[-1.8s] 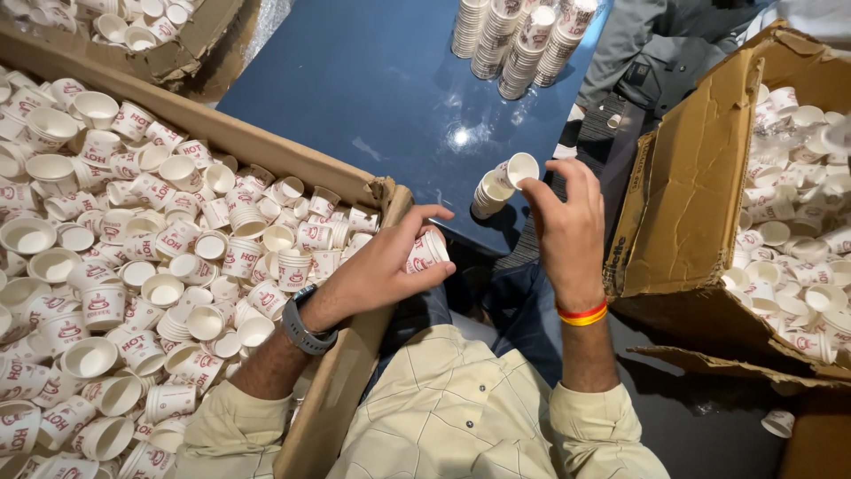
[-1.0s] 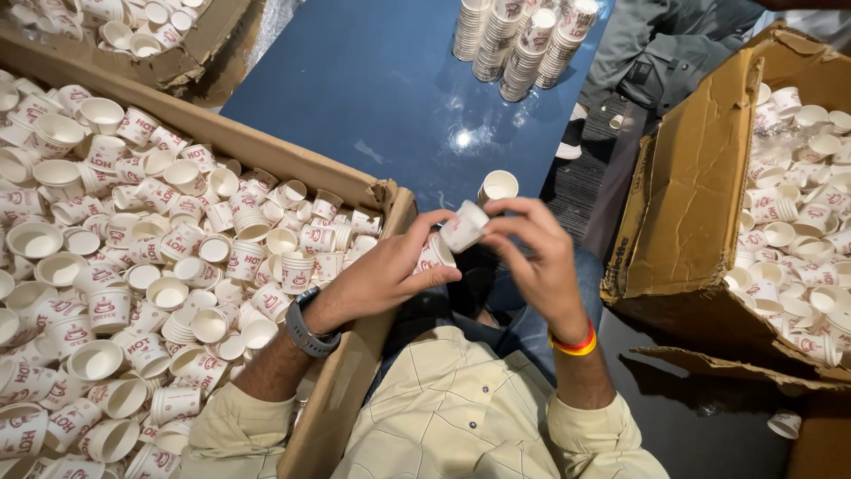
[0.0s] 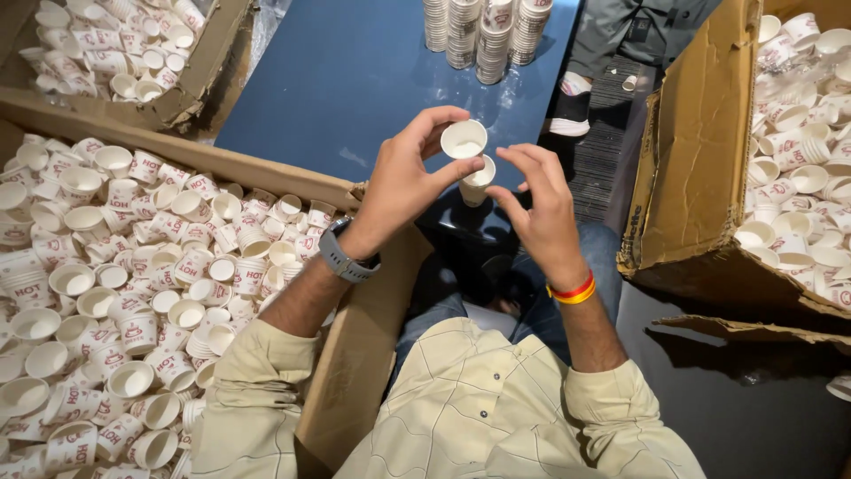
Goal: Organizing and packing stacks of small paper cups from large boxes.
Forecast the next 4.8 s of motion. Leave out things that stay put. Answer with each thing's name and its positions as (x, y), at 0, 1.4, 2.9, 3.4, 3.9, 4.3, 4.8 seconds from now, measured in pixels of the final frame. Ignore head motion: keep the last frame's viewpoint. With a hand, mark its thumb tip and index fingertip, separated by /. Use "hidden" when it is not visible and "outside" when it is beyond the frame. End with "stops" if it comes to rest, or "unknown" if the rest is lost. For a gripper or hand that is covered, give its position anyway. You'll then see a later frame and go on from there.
white paper cup with red print: (463, 141) (470, 183) (470, 183) (470, 183) (470, 183) hidden hidden
white paper cup with red print: hidden hidden hidden (82, 204) (358, 199) (500, 183) (489, 157)
white paper cup with red print: hidden hidden hidden (67, 229) (310, 222) (456, 172) (413, 109)
left hand: (481, 164)/(466, 116) (173, 239)/(141, 237) (190, 235)/(185, 215) (108, 224)/(87, 223) (350, 232)/(338, 215) (490, 199)/(479, 176) (422, 114)/(415, 77)
right hand: (489, 191)/(500, 152) (451, 209)/(475, 178) (454, 208)/(478, 176) (455, 209)/(479, 178) (457, 218)/(519, 157) (471, 215)/(505, 148) (461, 168)/(495, 142)

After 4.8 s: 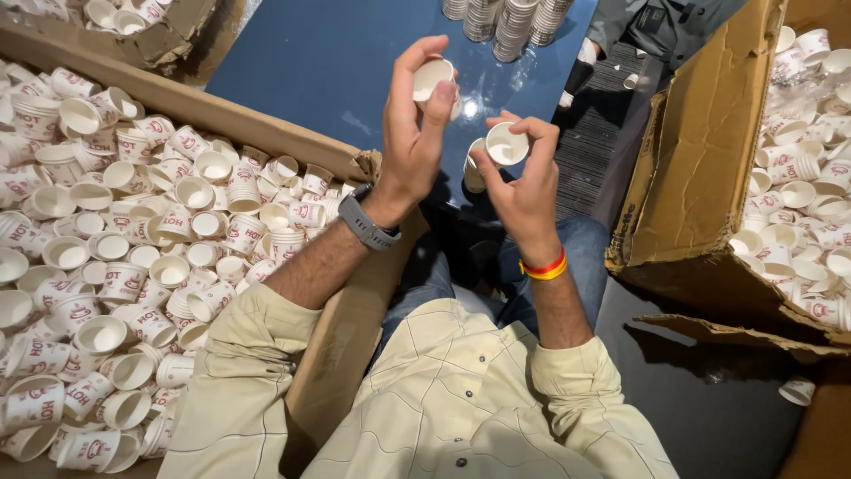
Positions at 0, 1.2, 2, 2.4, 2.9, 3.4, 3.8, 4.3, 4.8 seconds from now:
white paper cup with red print: (433, 82) (488, 159) (488, 159) (488, 159) (488, 159) (488, 159) (488, 159) (488, 159) hidden
white paper cup with red print: hidden hidden (110, 142) (169, 140) (164, 147) (116, 128) (413, 218) (436, 108) (455, 104)
white paper cup with red print: hidden hidden hidden hidden (190, 138) (157, 108) (454, 220) (546, 147) (495, 152)
left hand: (447, 89)/(443, 47) (163, 144)/(107, 115) (143, 154)/(106, 135) (194, 151)/(172, 136) (186, 162)/(170, 141) (160, 132)/(140, 108) (424, 238)/(428, 212) (458, 129)/(430, 83) (456, 99)/(452, 71)
right hand: (476, 152)/(516, 128) (456, 180)/(479, 161) (454, 184)/(476, 165) (454, 183)/(475, 165) (454, 182)/(475, 164) (454, 185)/(483, 151) (494, 218)/(530, 166) (537, 147)/(544, 113) (471, 163)/(490, 140)

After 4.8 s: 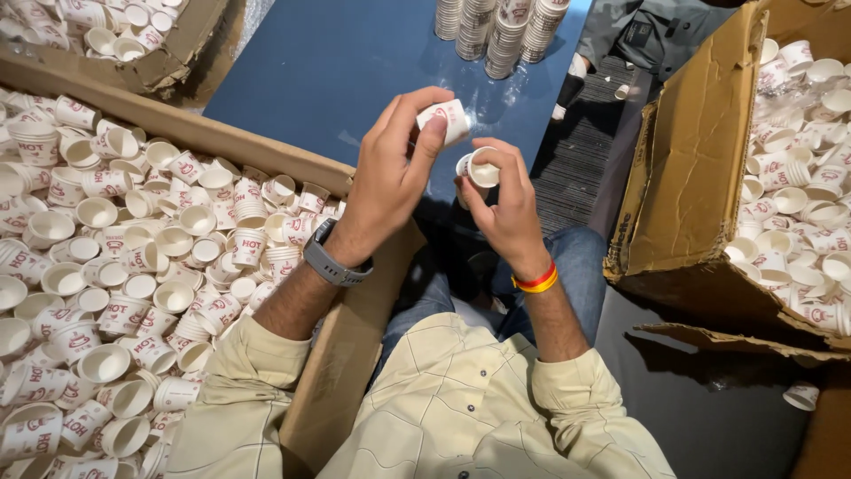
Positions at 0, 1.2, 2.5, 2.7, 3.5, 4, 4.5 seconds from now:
stack of nested paper cups: (465, 176) (480, 187) (474, 183) (482, 192) (483, 178) stops
white paper cup with red print: (444, 122) (480, 172) (475, 172) hidden hidden hidden hidden
white paper cup with red print: hidden hidden (363, 126) (488, 140) (481, 162) (481, 157) (480, 166)
left hand: (444, 119)/(440, 93) (499, 200)/(502, 155) (382, 143)/(360, 84) (500, 182)/(518, 133) (497, 191)/(496, 121) (500, 191)/(487, 111) (264, 90)/(253, 83)
right hand: (462, 179)/(480, 157) (464, 195)/(469, 177) (443, 199)/(460, 179) (452, 200)/(463, 181) (456, 194)/(470, 158) (454, 194)/(475, 147) (445, 194)/(469, 162)

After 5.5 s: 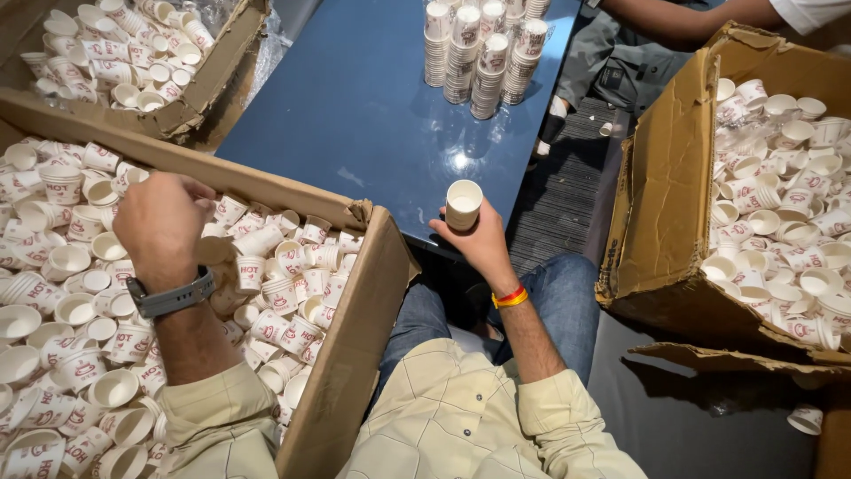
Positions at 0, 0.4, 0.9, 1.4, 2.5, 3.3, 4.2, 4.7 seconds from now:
stack of nested paper cups: (463, 206) (463, 208) (461, 204) (455, 197) (443, 194) (455, 191) (455, 202) (455, 199)
white paper cup with red print: hidden (418, 177) (464, 194) (457, 189) hidden hidden hidden hidden
left hand: (214, 215)/(210, 204) (406, 197)/(406, 158) (457, 229)/(478, 205) (496, 273)/(498, 255) (287, 297)/(284, 284) (294, 312)/(290, 309) (296, 316)/(290, 312) (236, 274)/(236, 259)
right hand: (432, 223)/(450, 202) (431, 224)/(450, 199) (438, 223)/(449, 200) (436, 215)/(450, 192) (410, 218)/(426, 194) (412, 215)/(426, 194) (421, 221)/(437, 201) (422, 215)/(445, 194)

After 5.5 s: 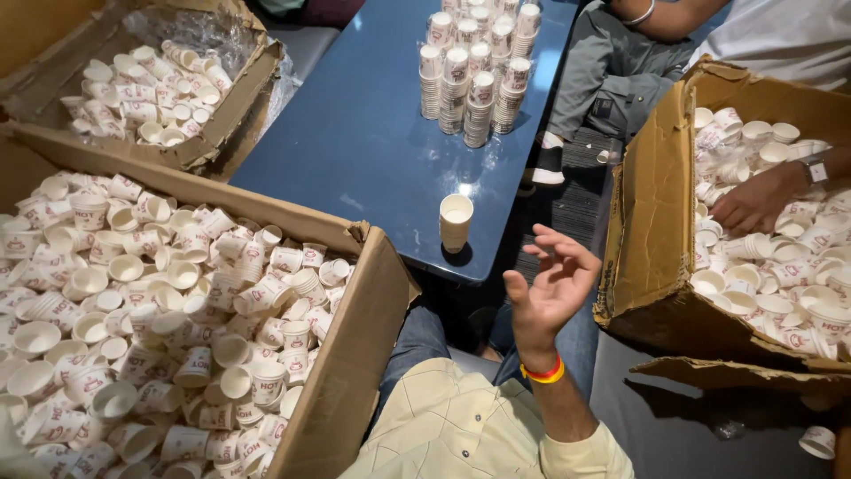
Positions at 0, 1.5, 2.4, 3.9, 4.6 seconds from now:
clear plastic sleeve: hidden (615, 281) (565, 282) (500, 316) (507, 310)
right hand: (506, 278)/(558, 244) (663, 291)/(682, 283) (594, 293)/(637, 282) (501, 334)/(507, 313) (510, 324)/(526, 302)

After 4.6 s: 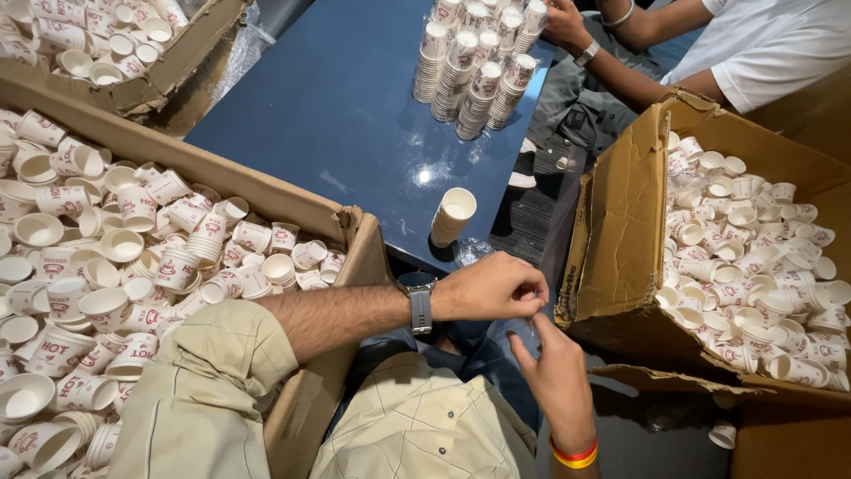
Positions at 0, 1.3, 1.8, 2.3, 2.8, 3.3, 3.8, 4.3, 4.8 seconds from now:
clear plastic sleeve: (512, 323) (477, 265) (474, 269) (497, 327) (480, 322) (477, 350) (478, 361) (501, 363) (506, 317)
left hand: (536, 305)/(537, 300) (536, 324)/(534, 320) (536, 356)/(528, 330) (514, 350)/(525, 334) (519, 354)/(535, 342) (525, 387)/(515, 371) (492, 399)/(493, 376) (488, 381)/(512, 359) (543, 343)/(560, 328)
right hand: (510, 336)/(527, 315) (491, 350)/(507, 340) (492, 350)/(508, 337) (505, 358)/(509, 332) (490, 359)/(506, 351) (518, 375)/(507, 351) (464, 409)/(468, 378) (479, 408)/(499, 380) (557, 257)/(575, 233)

